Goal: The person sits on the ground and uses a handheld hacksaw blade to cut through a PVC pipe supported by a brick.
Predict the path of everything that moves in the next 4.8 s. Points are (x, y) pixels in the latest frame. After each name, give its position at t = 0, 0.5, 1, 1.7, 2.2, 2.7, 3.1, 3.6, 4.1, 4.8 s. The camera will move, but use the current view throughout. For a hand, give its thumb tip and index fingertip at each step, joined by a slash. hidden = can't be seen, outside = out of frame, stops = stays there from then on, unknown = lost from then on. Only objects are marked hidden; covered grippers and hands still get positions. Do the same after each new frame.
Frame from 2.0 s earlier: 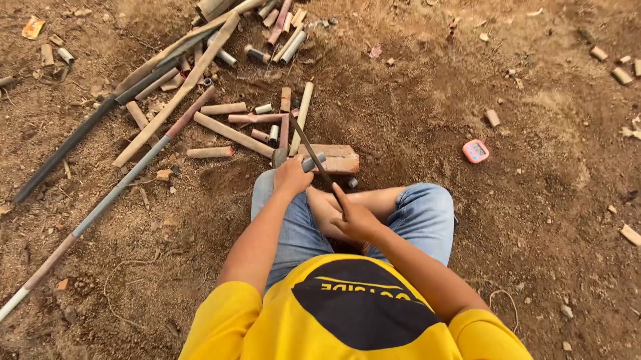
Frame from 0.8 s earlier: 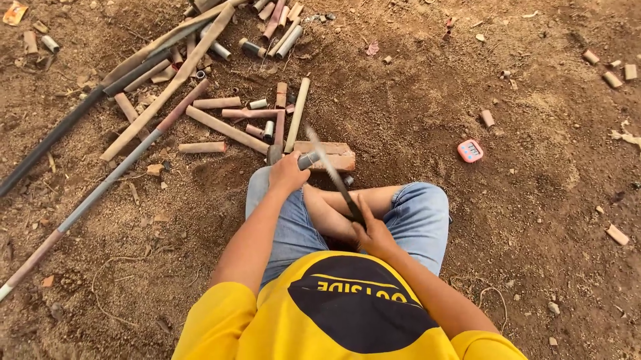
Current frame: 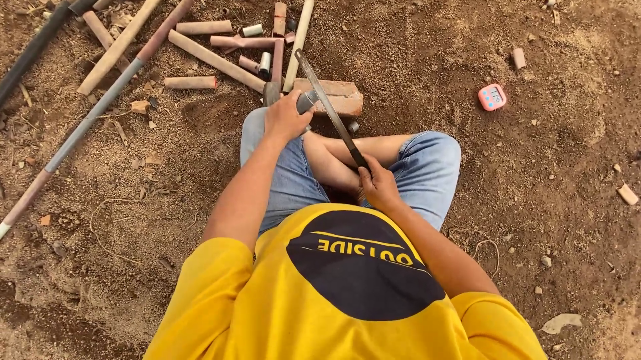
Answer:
hacksaw blade: (334, 115) (328, 123) (318, 108) (319, 107) (316, 101) (317, 101) (327, 121) (324, 114) (317, 102) (320, 113)
short gray PVC pipe: (303, 103) (301, 101) (308, 109) stops
left hand: (312, 110)/(301, 98) (307, 114)/(302, 97) (308, 121)/(302, 113) (310, 123)/(307, 107) stops
right hand: (363, 168)/(358, 155) (359, 173)/(356, 150) (340, 166)/(336, 134) (340, 171)/(337, 137) (335, 163)/(332, 127) (337, 163)/(334, 127) (349, 182)/(347, 148) (346, 177)/(342, 144) (337, 169)/(335, 132) (342, 176)/(340, 141)

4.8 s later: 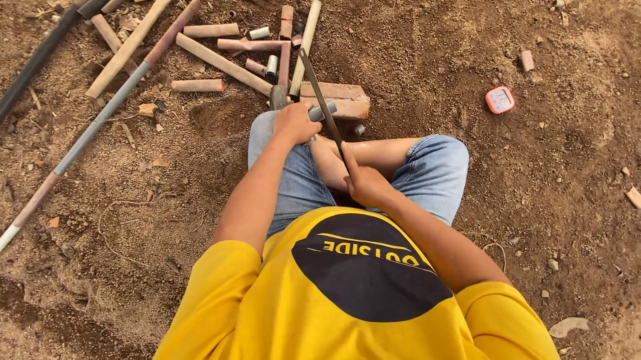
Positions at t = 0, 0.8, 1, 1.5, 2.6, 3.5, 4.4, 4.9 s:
hacksaw blade: (327, 114) (330, 119) (321, 101) (325, 105) (330, 115) (323, 99) (332, 120) (330, 116)
right hand: (349, 178)/(346, 143) (356, 182)/(352, 149) (341, 163)/(339, 128) (345, 168)/(342, 133) (355, 179)/(352, 146) (343, 165)/(341, 128) (361, 188)/(357, 154) (355, 185)/(350, 150)

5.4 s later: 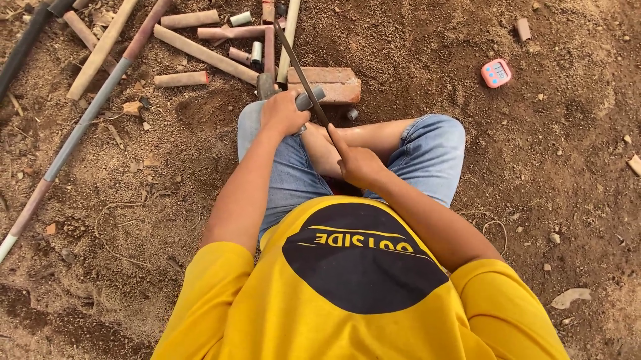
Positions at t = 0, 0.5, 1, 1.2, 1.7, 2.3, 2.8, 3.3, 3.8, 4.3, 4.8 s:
hacksaw blade: (309, 89) (305, 82) (309, 90) (302, 76) (307, 85) (311, 92) (322, 111) (313, 99) (300, 79) (307, 83) (316, 101)
right hand: (341, 163)/(333, 126) (338, 157)/(329, 120) (347, 161)/(335, 126) (337, 153)/(326, 116) (341, 157)/(332, 120) (345, 161)/(336, 125) (357, 177)/(349, 144) (346, 171)/(338, 135) (332, 150)/(323, 112) (336, 153)/(328, 114) (349, 170)/(341, 132)

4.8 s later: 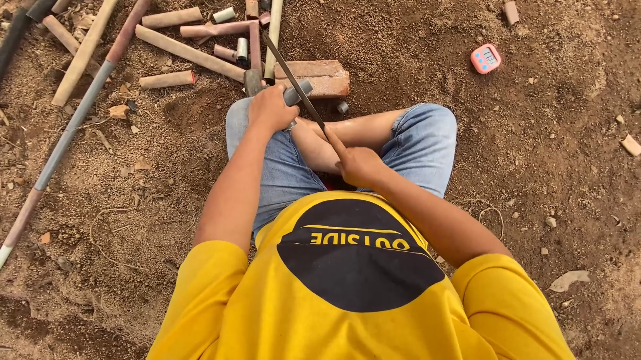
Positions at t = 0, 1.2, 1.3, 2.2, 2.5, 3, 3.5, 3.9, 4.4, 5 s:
hacksaw blade: (302, 96) (308, 102) (303, 96) (302, 88) (299, 91) (305, 77) (298, 90) (304, 99) (296, 89) (295, 87)
left hand: (292, 110)/(285, 99) (292, 108)/(286, 98) (292, 109)/(286, 99) (291, 101)/(281, 87) (291, 101)/(281, 87) (298, 101)/(288, 87) (299, 97)/(283, 87) (295, 101)/(283, 89) (289, 103)/(283, 89) (287, 102)/(283, 87)
right hand: (340, 165)/(329, 126) (349, 170)/(339, 134) (340, 163)/(330, 127) (346, 144)/(341, 127) (344, 147)/(339, 129) (345, 139)/(341, 118) (341, 145)/(334, 126) (344, 158)/(346, 150) (336, 150)/(338, 146) (331, 150)/(335, 147)

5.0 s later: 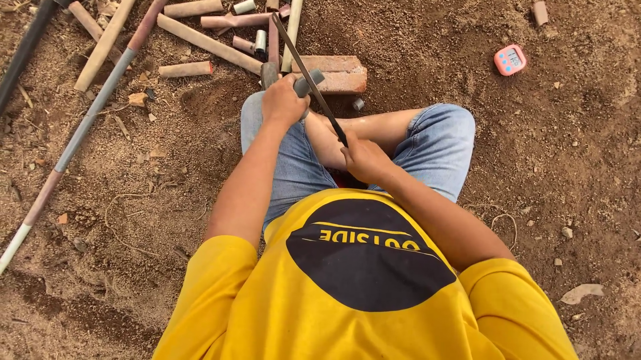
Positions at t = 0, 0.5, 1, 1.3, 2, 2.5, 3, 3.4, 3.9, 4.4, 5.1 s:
hacksaw blade: (311, 83) (305, 72) (313, 84) (316, 90) (326, 105) (311, 83) (315, 87) (317, 92) (320, 98) (316, 91) (329, 108)
right hand: (344, 148)/(348, 145) (335, 137)/(342, 135) (350, 149)/(354, 144) (349, 156)/(353, 146) (356, 167)/(361, 152) (348, 149)/(351, 139) (350, 144)/(349, 129) (358, 149)/(346, 123) (364, 164)/(351, 130) (355, 161)/(343, 125) (363, 167)/(352, 132)

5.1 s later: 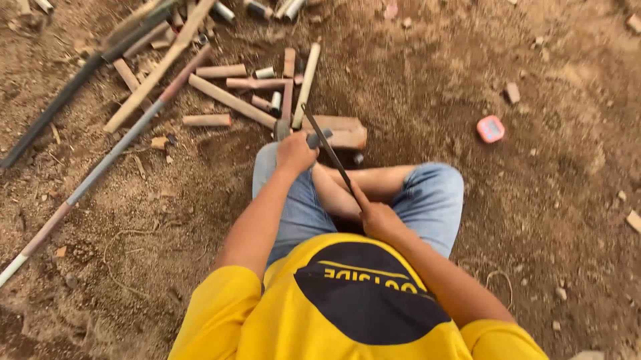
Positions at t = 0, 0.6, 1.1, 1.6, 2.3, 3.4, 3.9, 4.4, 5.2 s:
hacksaw blade: (335, 159) (337, 162) (328, 153) (328, 148) (330, 148) (320, 138) (322, 148) (332, 161) (309, 131)
right hand: (364, 213)/(355, 180) (369, 216)/(359, 184) (359, 206)/(347, 175) (357, 203)/(348, 171) (363, 200)/(353, 171) (354, 194)/(344, 162) (357, 201)/(345, 172) (367, 213)/(355, 184) (344, 190)/(333, 158)

